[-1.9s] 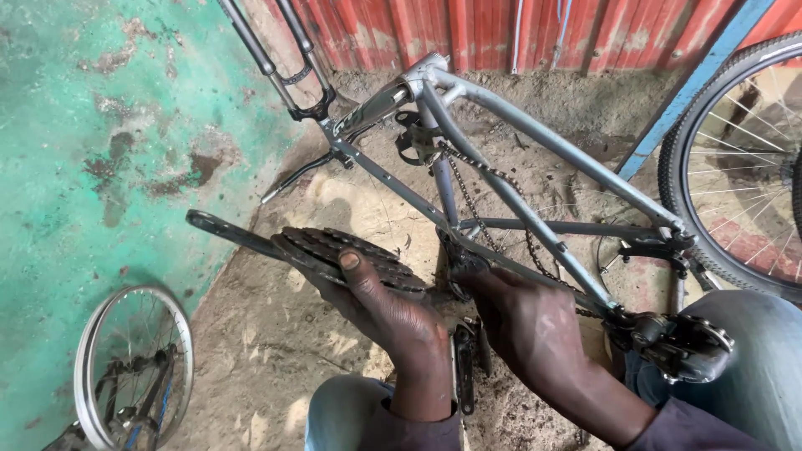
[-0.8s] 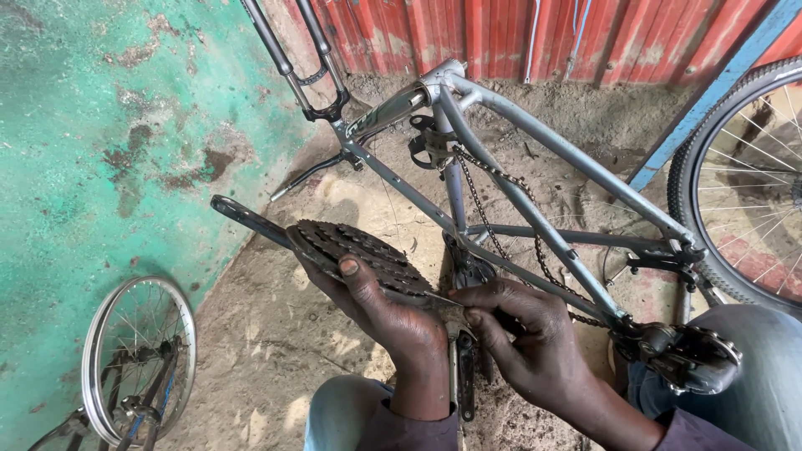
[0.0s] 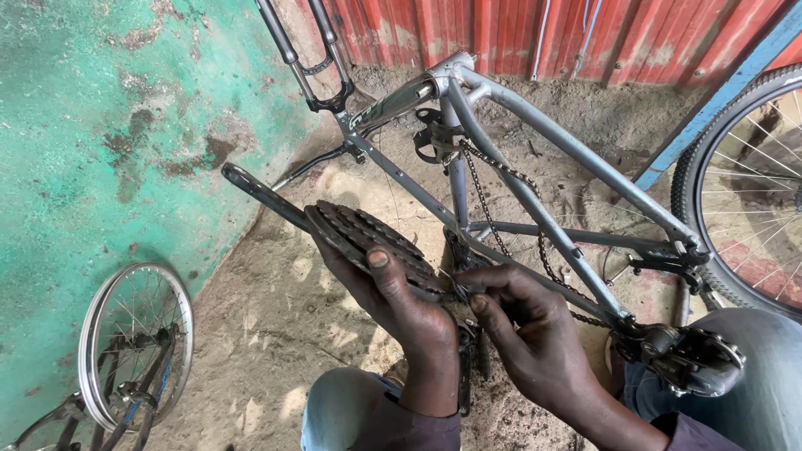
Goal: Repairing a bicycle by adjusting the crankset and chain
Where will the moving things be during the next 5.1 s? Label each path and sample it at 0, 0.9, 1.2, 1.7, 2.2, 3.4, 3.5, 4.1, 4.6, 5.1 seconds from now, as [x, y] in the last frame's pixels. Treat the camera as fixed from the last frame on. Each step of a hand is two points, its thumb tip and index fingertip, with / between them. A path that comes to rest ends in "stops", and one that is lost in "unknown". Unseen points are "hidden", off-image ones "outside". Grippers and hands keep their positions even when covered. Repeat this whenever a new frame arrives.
black triple-chainring crankset: [360, 244] [374, 241] [374, 240] [378, 238] [371, 245] [382, 249] [370, 245] [383, 252] [401, 249] [397, 240]
thin metal pick: [454, 283] [458, 302] [459, 306] [460, 299] hidden hidden hidden [476, 273] [479, 265] [457, 275]
left hand: [374, 258]/[313, 219] [403, 272]/[327, 221] [400, 269]/[326, 220] [406, 272]/[330, 219] [387, 280]/[330, 235] [390, 260]/[328, 230] [377, 266]/[316, 228] [360, 257]/[363, 230] [375, 246]/[361, 219] [380, 234]/[351, 244]
right hand: [476, 305]/[462, 289] [468, 304]/[464, 310] [469, 305]/[468, 316] [466, 300]/[467, 311] [470, 299]/[478, 310] [471, 293]/[471, 305] [475, 291]/[480, 305] [474, 293]/[479, 307] [488, 278]/[487, 276] [477, 289]/[473, 286]

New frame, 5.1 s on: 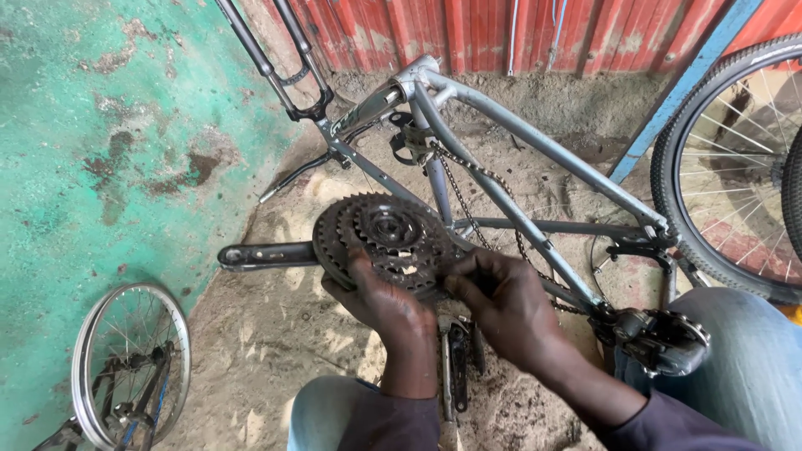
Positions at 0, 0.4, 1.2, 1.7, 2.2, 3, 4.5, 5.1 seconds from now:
black triple-chainring crankset: [372, 244] [372, 243] [375, 242] [378, 244] [383, 245] [379, 246] [387, 249] [392, 246]
thin metal pick: [432, 274] [443, 267] [445, 263] [422, 284] [447, 264] [444, 266] [447, 264] [446, 272]
left hand: [353, 239]/[329, 251] [343, 236]/[327, 249] [349, 242]/[331, 252] [358, 255]/[343, 249] [359, 235]/[347, 250] [356, 241]/[341, 254] [358, 232]/[348, 243] [361, 227]/[356, 222]
right hand: [453, 286]/[448, 284] [454, 280]/[449, 280] [455, 276]/[452, 276] [442, 297]/[433, 298] [458, 273]/[455, 271] [462, 283]/[458, 274] [462, 276]/[458, 275] [461, 284]/[456, 280]

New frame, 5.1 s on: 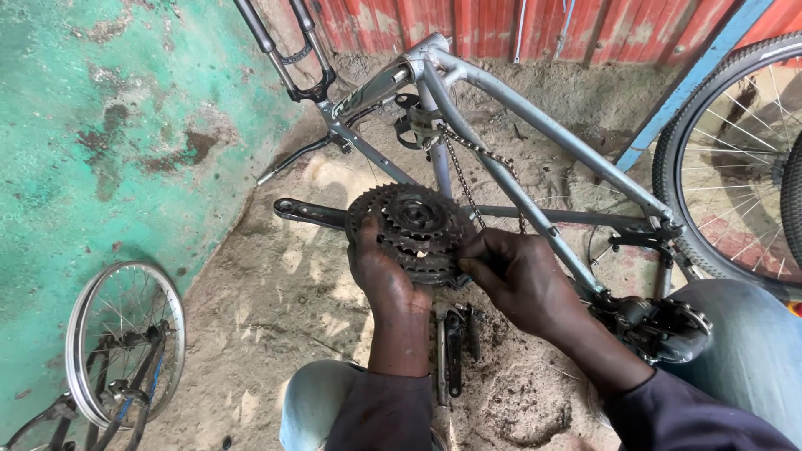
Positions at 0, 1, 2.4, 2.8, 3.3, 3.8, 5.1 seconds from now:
black triple-chainring crankset: [399, 232] [380, 257] [349, 273] [355, 273] [356, 273] [363, 275] [356, 271]
thin metal pick: [454, 259] [435, 281] [437, 304] [434, 303] stops
left hand: [368, 211]/[361, 206] [330, 209]/[361, 173] [260, 251]/[312, 240] [265, 251]/[307, 251] [285, 247]/[310, 245] [295, 246]/[311, 243] [295, 242]/[309, 241]
right hand: [469, 271]/[464, 268] [457, 292]/[447, 290] [462, 318]/[454, 312] [450, 319]/[446, 318] stops

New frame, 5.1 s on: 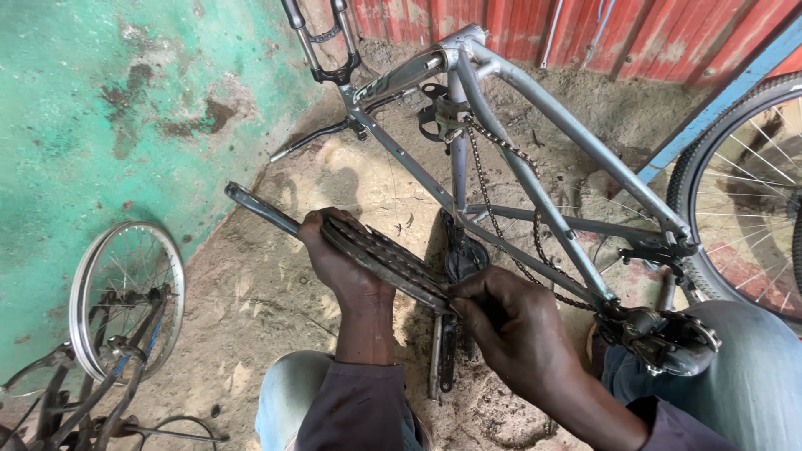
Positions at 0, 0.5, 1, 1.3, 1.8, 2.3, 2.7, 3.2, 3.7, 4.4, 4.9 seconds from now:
black triple-chainring crankset: [371, 254] [371, 255] [367, 254] [367, 258] [365, 257] [343, 252] [337, 262] [359, 269] [398, 282] [422, 326] [436, 338]
thin metal pick: [444, 294] [449, 293] [442, 295] [447, 301] [439, 290] [443, 291] [445, 293] [450, 304] [453, 368] [475, 420] [497, 425]
left hand: [313, 219]/[327, 220] [311, 221]/[332, 223] [309, 220]/[326, 221] [305, 220]/[317, 218] [304, 221]/[328, 223] [285, 223]/[290, 212] [262, 234]/[284, 230] [283, 240]/[306, 236] [362, 232]/[383, 239] [384, 265]/[408, 282] [396, 294]/[419, 300]
right hand: [461, 311]/[456, 308] [457, 304]/[457, 303] [457, 308]/[453, 310] [470, 298]/[462, 305] [470, 317]/[456, 290] [517, 338]/[513, 344] [476, 307]/[471, 303] [475, 319]/[466, 315] [470, 396]/[449, 358] [488, 426]/[473, 398] [502, 443]/[492, 414]

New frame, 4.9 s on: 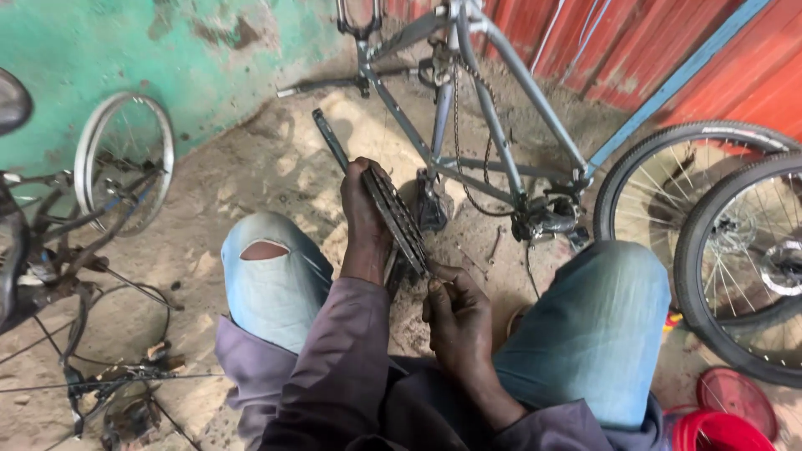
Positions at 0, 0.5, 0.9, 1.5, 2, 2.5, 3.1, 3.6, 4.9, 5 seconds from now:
black triple-chainring crankset: [390, 210] [394, 219] [403, 220] [394, 222] [400, 229] [394, 226] [395, 223] [394, 221] [361, 228] [360, 229]
thin metal pick: [430, 276] [441, 267] [446, 259] [449, 257] [450, 258] [453, 260] [455, 253] [453, 255] [434, 280] [456, 273]
left hand: [361, 165]/[380, 174] [355, 173]/[370, 183] [380, 183]/[386, 186] [357, 172]/[371, 180] [360, 178]/[372, 187] [351, 178]/[364, 187] [350, 179]/[361, 188] [347, 179]/[361, 187] [334, 201]/[353, 199] [329, 205]/[348, 201]
right hand: [431, 288]/[427, 268] [457, 298]/[449, 271] [461, 293]/[452, 263] [470, 298]/[459, 263] [473, 298]/[461, 262] [472, 302]/[461, 264] [475, 291]/[465, 258] [475, 292]/[464, 261] [460, 324]/[448, 283] [470, 316]/[461, 279]

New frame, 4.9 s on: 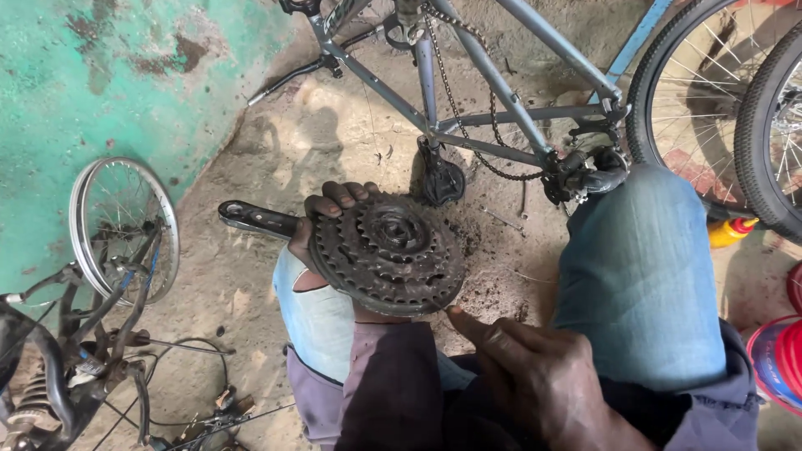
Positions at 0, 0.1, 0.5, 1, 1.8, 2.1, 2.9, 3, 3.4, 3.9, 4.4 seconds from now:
black triple-chainring crankset: [373, 251] [373, 251] [370, 259] [399, 260] [406, 236] [407, 241] [409, 261] [410, 261] [409, 259] [418, 264] [372, 206]
thin metal pick: [445, 307] [469, 294] hidden hidden [478, 304] [739, 251] [463, 344] [459, 350] [464, 335] [464, 313] [417, 208]
left hand: [341, 230]/[359, 223] [338, 234]/[356, 226] [332, 245]/[352, 234] [301, 222]/[330, 198] [341, 195]/[362, 189] [341, 191]/[357, 206] [336, 212]/[359, 224] [337, 213]/[358, 225] [341, 217]/[362, 232] [356, 216]/[374, 230] [324, 159]/[345, 172]
right hand: [482, 349]/[459, 309] [492, 338]/[474, 301] [624, 339]/[581, 322] unknown

